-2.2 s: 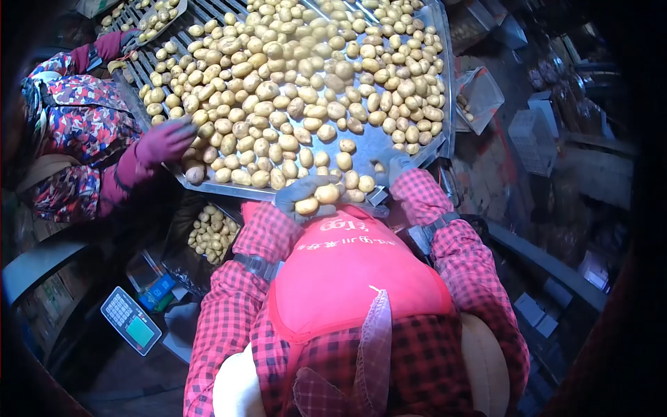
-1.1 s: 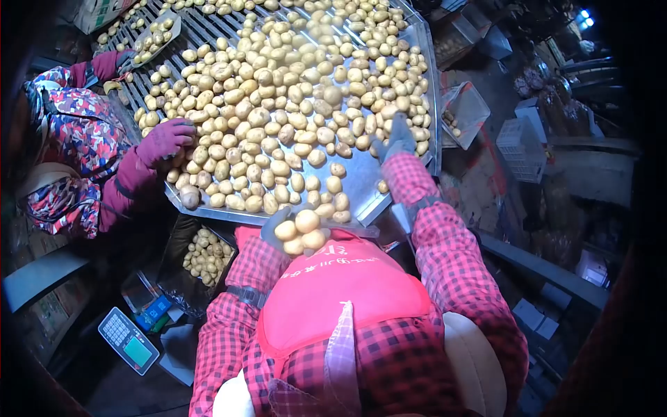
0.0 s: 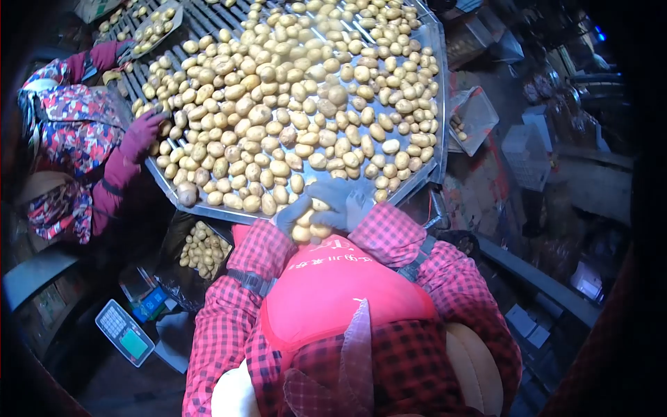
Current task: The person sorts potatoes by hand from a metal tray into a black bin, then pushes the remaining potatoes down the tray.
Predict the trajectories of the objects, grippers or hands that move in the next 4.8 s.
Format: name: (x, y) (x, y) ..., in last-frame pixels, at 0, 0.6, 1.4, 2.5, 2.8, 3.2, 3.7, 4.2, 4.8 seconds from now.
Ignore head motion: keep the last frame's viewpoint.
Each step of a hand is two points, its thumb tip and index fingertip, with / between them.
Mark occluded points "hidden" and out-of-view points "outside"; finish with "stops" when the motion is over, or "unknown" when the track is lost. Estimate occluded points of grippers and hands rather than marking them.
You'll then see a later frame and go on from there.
handful of yellow potatoes: (311, 222) (234, 266) hidden hidden hidden hidden hidden hidden hidden
handful of yellow potatoes: hidden hidden (298, 218) (317, 214) (307, 219) (307, 215) (295, 217) (292, 210) (279, 212)
left hand: (304, 199)/(332, 199) (228, 255)/(227, 265) (270, 206)/(291, 203) (314, 196)/(325, 192) (314, 205)/(323, 196) (294, 185)/(312, 188) (292, 195)/(308, 196) (290, 190)/(308, 185) (269, 194)/(287, 189)
right hand: (318, 209)/(316, 187) (406, 112)/(408, 96) (316, 215)/(312, 182) (365, 173)/(364, 155) (418, 140)/(420, 133) (343, 184)/(347, 165) (333, 159)/(345, 140) (319, 145)/(322, 129) (311, 179)/(305, 164)

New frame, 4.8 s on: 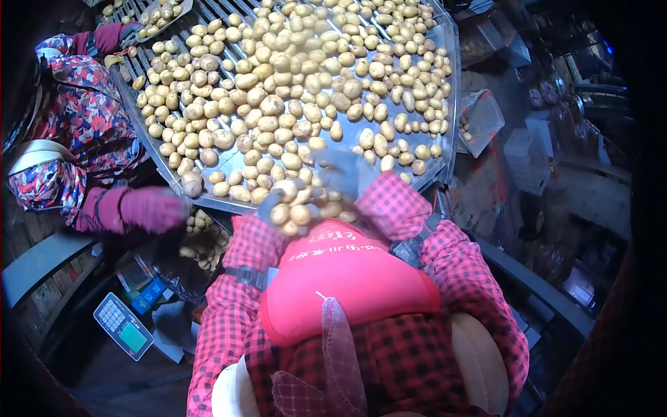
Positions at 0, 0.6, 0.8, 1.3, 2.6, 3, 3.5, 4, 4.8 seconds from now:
handful of yellow potatoes: hidden hidden hidden hidden (314, 211) (260, 229) hidden hidden hidden
yellow potato: hidden hidden hidden hidden hidden hidden (331, 191) (248, 232) hidden
left hand: (282, 189)/(301, 184) (174, 257)/(185, 251) (180, 226)/(183, 223) (296, 171)/(305, 151) (297, 182)/(321, 187) (231, 211)/(259, 206) (184, 248)/(188, 245) (236, 212)/(243, 211) (277, 212)/(253, 193)
right hand: (326, 175)/(320, 159) (370, 145)/(377, 129) (344, 158)/(351, 142) (324, 173)/(324, 161) (354, 176)/(354, 161) (416, 150)/(418, 139) (327, 197)/(325, 175) (302, 232)/(286, 213) (340, 217)/(331, 202)

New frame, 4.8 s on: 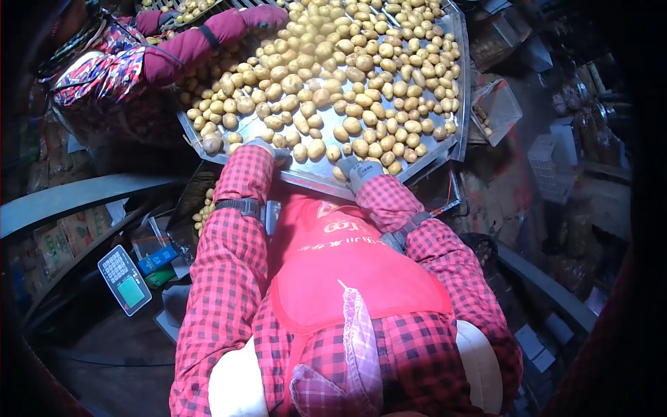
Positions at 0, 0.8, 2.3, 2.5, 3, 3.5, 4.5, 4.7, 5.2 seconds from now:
left hand: (285, 164)/(266, 150) (288, 159)/(272, 143) (216, 266)/(210, 259) (211, 259)/(207, 257) (208, 263)/(217, 263) (198, 233)/(188, 232) (303, 123)/(320, 126) (304, 115)/(323, 121) (292, 121)/(314, 124)
right hand: (349, 182)/(341, 167) (348, 144)/(353, 124) (203, 209)/(203, 183) (237, 189)/(236, 165) (324, 158)/(320, 131) (358, 112)/(364, 95) (348, 78)/(352, 65) (337, 99)/(337, 95) (342, 59)/(339, 52)

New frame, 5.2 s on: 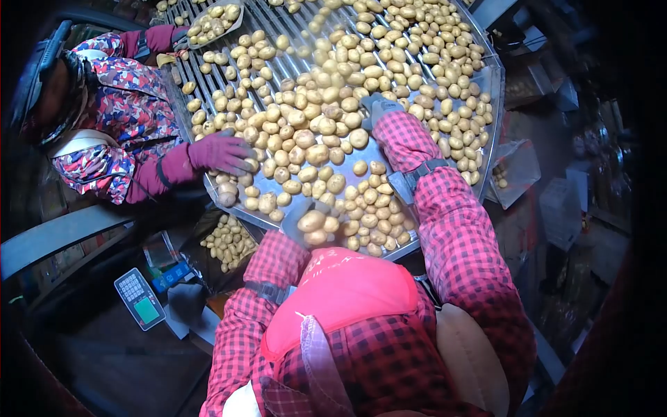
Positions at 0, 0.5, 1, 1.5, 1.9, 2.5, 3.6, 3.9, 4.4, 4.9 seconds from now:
handful of yellow potatoes: (317, 226) (309, 234) (225, 266) hidden hidden hidden hidden hidden hidden hidden
small yellow potato: hidden hidden hidden (387, 207) (355, 199) hidden hidden hidden hidden hidden
handful of yellow potatoes: hidden hidden hidden hidden hidden hidden hidden (356, 176) (312, 246) (307, 243)
left hand: (308, 201)/(329, 204) (305, 215)/(314, 202) (209, 260)/(219, 253) (330, 187)/(331, 173) (359, 212)/(354, 189) (311, 202)/(308, 191) (315, 215)/(313, 207) (306, 200)/(333, 202) (306, 235)/(316, 225) (303, 225)/(318, 223)
right hand: (367, 118)/(365, 106) (333, 143)/(328, 130) (348, 151)/(342, 137) (400, 183)/(377, 190) (373, 196)/(364, 196) (506, 166)/(508, 162) (392, 120)/(396, 103) (353, 180)/(355, 159) (332, 208)/(323, 198) (360, 159)/(367, 144)

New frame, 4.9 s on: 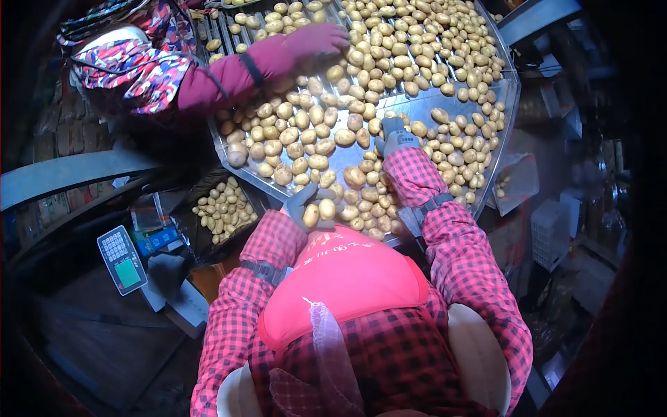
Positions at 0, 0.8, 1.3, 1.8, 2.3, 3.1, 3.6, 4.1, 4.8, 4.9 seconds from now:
handful of yellow potatoes: hidden hidden hidden hidden hidden hidden (259, 238) (262, 232) (211, 242) (208, 239)
left hand: (317, 193)/(331, 195) (304, 188)/(327, 194) (317, 195)/(332, 185) (318, 197)/(337, 193) (321, 194)/(338, 198) (198, 225)/(206, 217) (245, 219)/(267, 218) (247, 210)/(268, 211) (198, 242)/(207, 234) (196, 247)/(204, 239)
right hand: (379, 139)/(387, 126) (342, 161)/(339, 146) (350, 182)/(350, 165) (341, 157)/(345, 140) (398, 160)/(399, 150) (332, 167)/(332, 155) (301, 177)/(305, 161) (269, 197)/(266, 176) (284, 154)/(276, 134) (275, 159)/(267, 139)

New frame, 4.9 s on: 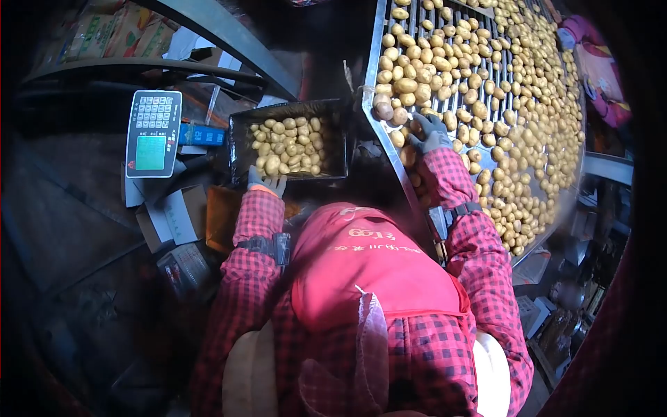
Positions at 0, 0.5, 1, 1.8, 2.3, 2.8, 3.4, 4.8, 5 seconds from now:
large yellow potato: hidden hidden hidden (364, 175) (339, 187) (368, 200) (299, 185) hidden hidden
oval yellow potato: hidden hidden (415, 157) (415, 157) (415, 157) (395, 184) (311, 163) hidden hidden
round yellow potato: hidden hidden hidden hidden hidden hidden hidden (308, 209) (291, 205)
left hand: (252, 167)/(265, 163) (345, 180)/(358, 183) (334, 160)/(352, 167) (353, 148)/(366, 158) (347, 159)/(347, 172) (382, 165)/(394, 171) (293, 157)/(301, 157) (300, 196)/(306, 187) (288, 214)/(288, 184)
right hand: (412, 137)/(415, 115) (421, 145)/(421, 132) (381, 197)/(388, 166) (392, 180)/(400, 158) (416, 182)/(420, 173) (417, 170)/(423, 152) (471, 111)/(474, 104) (468, 158)/(475, 155) (458, 138)/(453, 140)

